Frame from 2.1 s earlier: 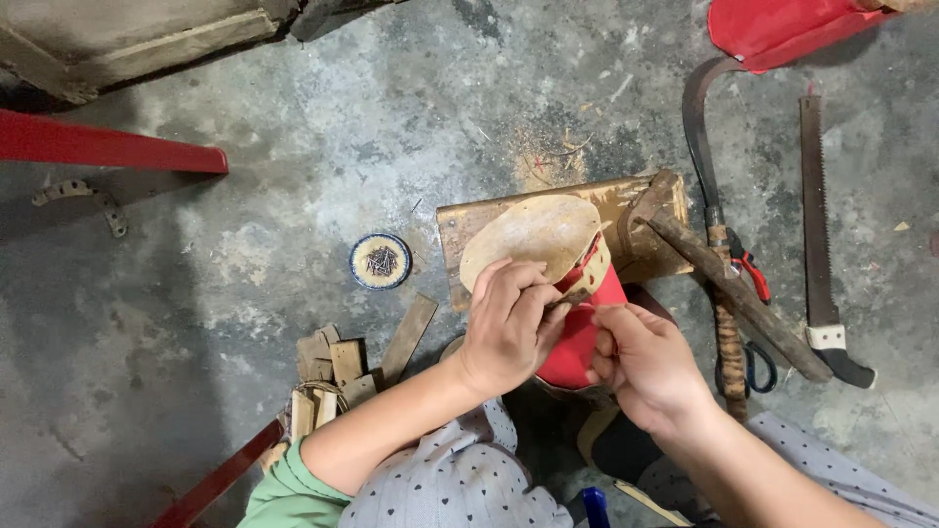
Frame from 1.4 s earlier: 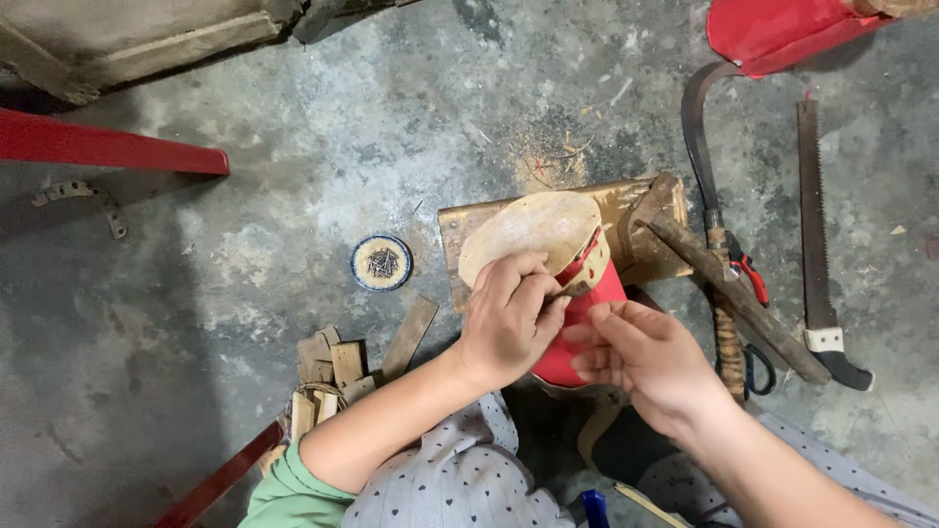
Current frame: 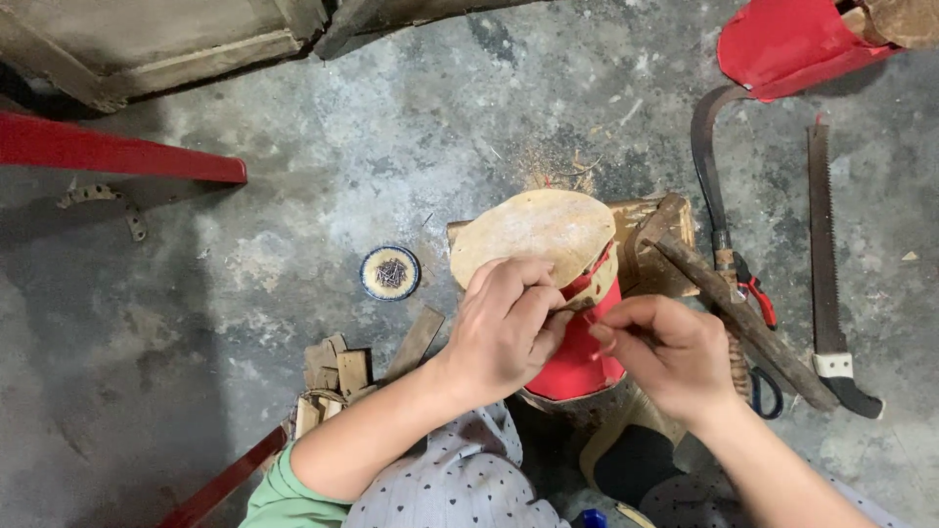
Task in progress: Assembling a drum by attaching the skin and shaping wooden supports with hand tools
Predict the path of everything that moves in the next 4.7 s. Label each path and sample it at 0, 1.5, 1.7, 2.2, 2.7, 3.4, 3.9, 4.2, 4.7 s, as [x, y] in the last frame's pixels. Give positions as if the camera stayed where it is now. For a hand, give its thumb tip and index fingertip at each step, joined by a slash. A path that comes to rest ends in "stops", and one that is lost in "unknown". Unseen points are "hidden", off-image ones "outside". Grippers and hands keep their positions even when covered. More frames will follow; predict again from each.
left hand: [565, 305]/[555, 304] [566, 314]/[557, 312] [562, 313]/[555, 311] [561, 314]/[555, 308] [549, 296]/[542, 292] [553, 300]/[548, 298] [556, 296]/[547, 292] stops
right hand: [597, 333]/[604, 325] [586, 314]/[576, 315] [581, 319]/[579, 329] [572, 338]/[571, 325] [538, 332]/[552, 308] [556, 321]/[559, 307] [564, 311]/[562, 294] [558, 314]/[557, 305] [568, 306]/[571, 293]

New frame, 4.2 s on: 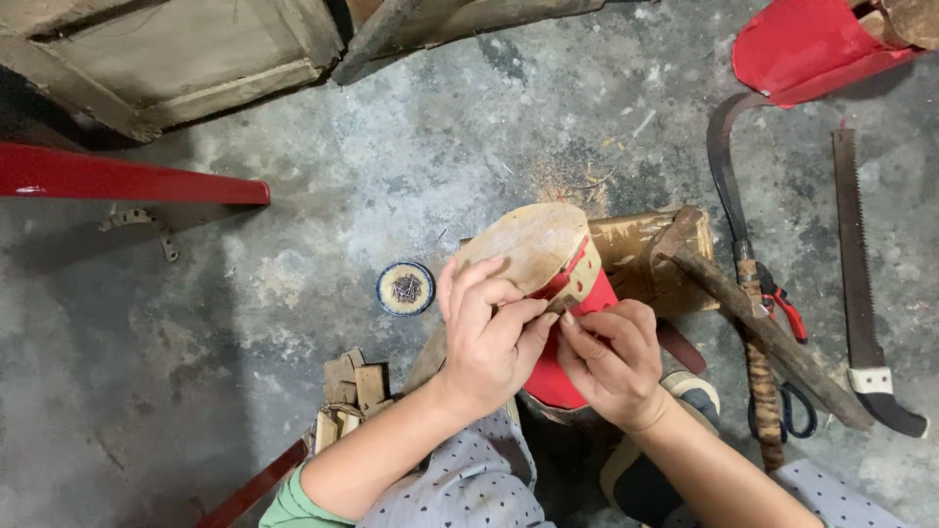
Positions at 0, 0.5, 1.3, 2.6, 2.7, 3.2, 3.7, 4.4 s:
left hand: [552, 310]/[542, 305] [554, 312]/[542, 308] [561, 319]/[548, 319] [528, 330]/[527, 330] [522, 328]/[527, 331] [537, 316]/[514, 333] [546, 280]/[567, 294] [542, 276]/[575, 284]
right hand: [563, 331]/[560, 321] [572, 322]/[574, 310] [577, 315]/[566, 295] [567, 354]/[549, 341] [565, 353]/[547, 340] [567, 348]/[552, 338] [542, 330]/[545, 328] [547, 322]/[545, 313]

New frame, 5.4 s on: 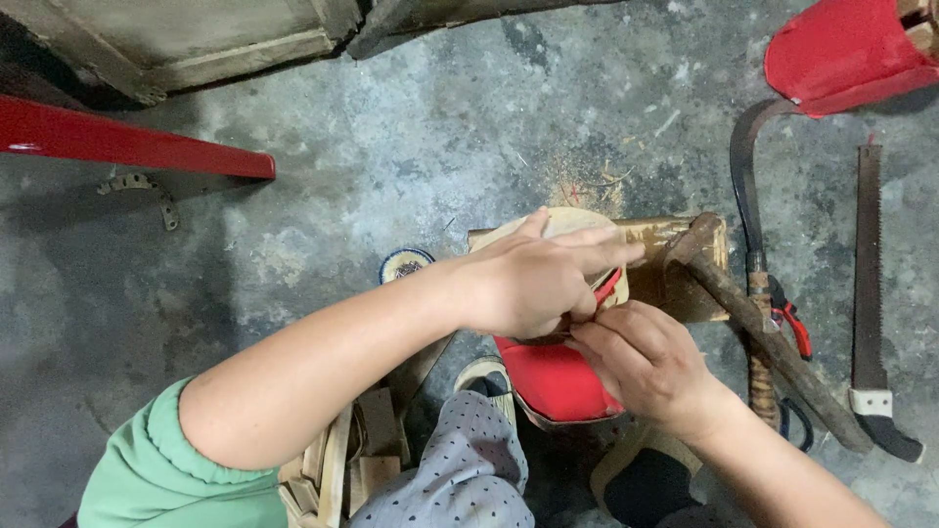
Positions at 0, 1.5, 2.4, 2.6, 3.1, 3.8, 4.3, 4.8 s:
left hand: [546, 306]/[585, 328] [578, 285]/[576, 286] [567, 248]/[576, 256] [563, 249]/[563, 243] [562, 240]/[560, 236] [578, 253]/[584, 245] [569, 247]/[574, 238] [580, 243]/[588, 242]
right hand: [572, 336]/[574, 330] [594, 315]/[609, 307] [576, 279]/[569, 270] [591, 256]/[586, 247] [583, 239]/[583, 234] [579, 250]/[578, 239] [594, 245]/[596, 235] [596, 246]/[597, 236]

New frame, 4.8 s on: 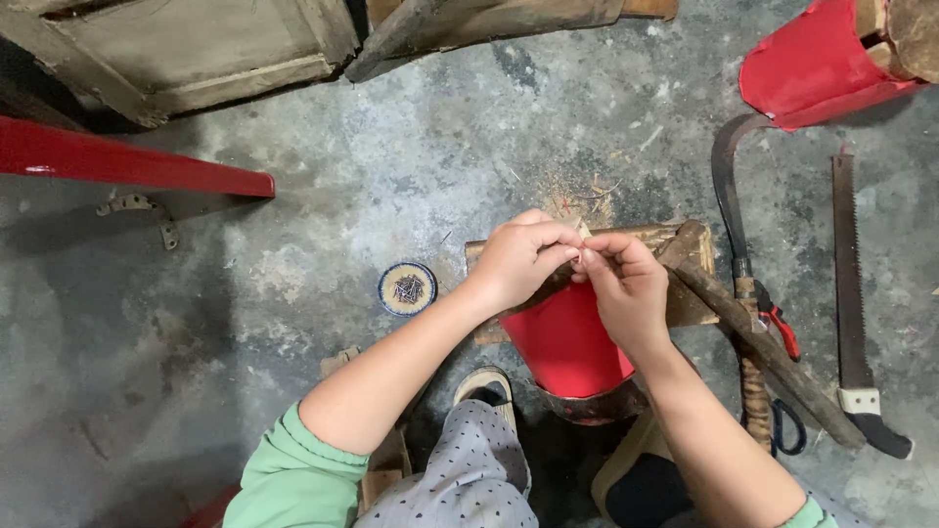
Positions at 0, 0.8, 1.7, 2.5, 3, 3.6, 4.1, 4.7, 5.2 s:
left hand: [574, 250]/[582, 248] [574, 258]/[572, 253] [568, 259]/[570, 255] [568, 252]/[567, 250] [568, 250]/[565, 247] [566, 249]/[561, 250] [565, 247]/[561, 249] [566, 249]/[560, 248] [572, 247]/[568, 249]
right hand: [589, 253]/[590, 243] [587, 255]/[595, 242] [580, 263]/[595, 247] [579, 254]/[582, 254] [589, 249]/[587, 256] [576, 253]/[578, 257] [572, 256]/[576, 242] [575, 257]/[571, 248] [584, 256]/[581, 255]

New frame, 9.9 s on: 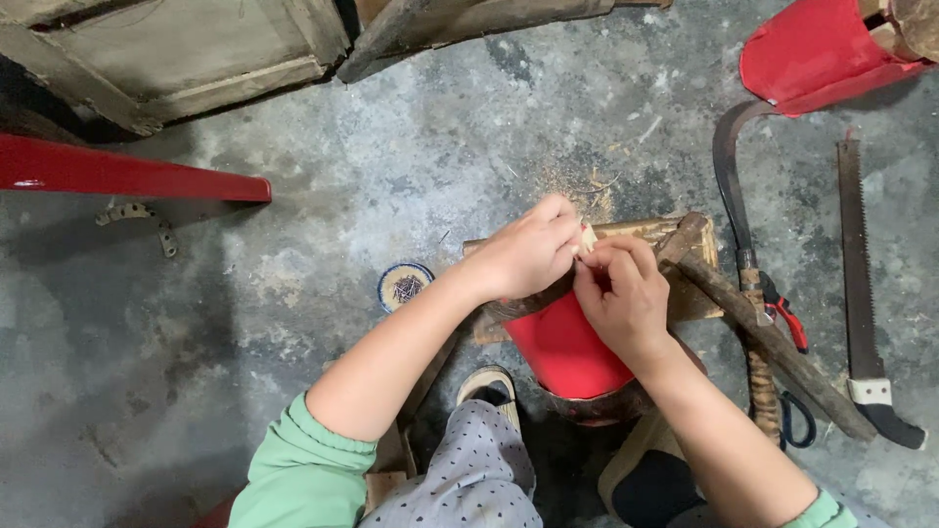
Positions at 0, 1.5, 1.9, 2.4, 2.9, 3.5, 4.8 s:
right hand: [585, 262]/[592, 263] [593, 250]/[592, 252] [571, 259]/[572, 244] [587, 247]/[584, 247] [586, 251]/[585, 242] [584, 247]/[586, 250] [578, 265]/[584, 265]

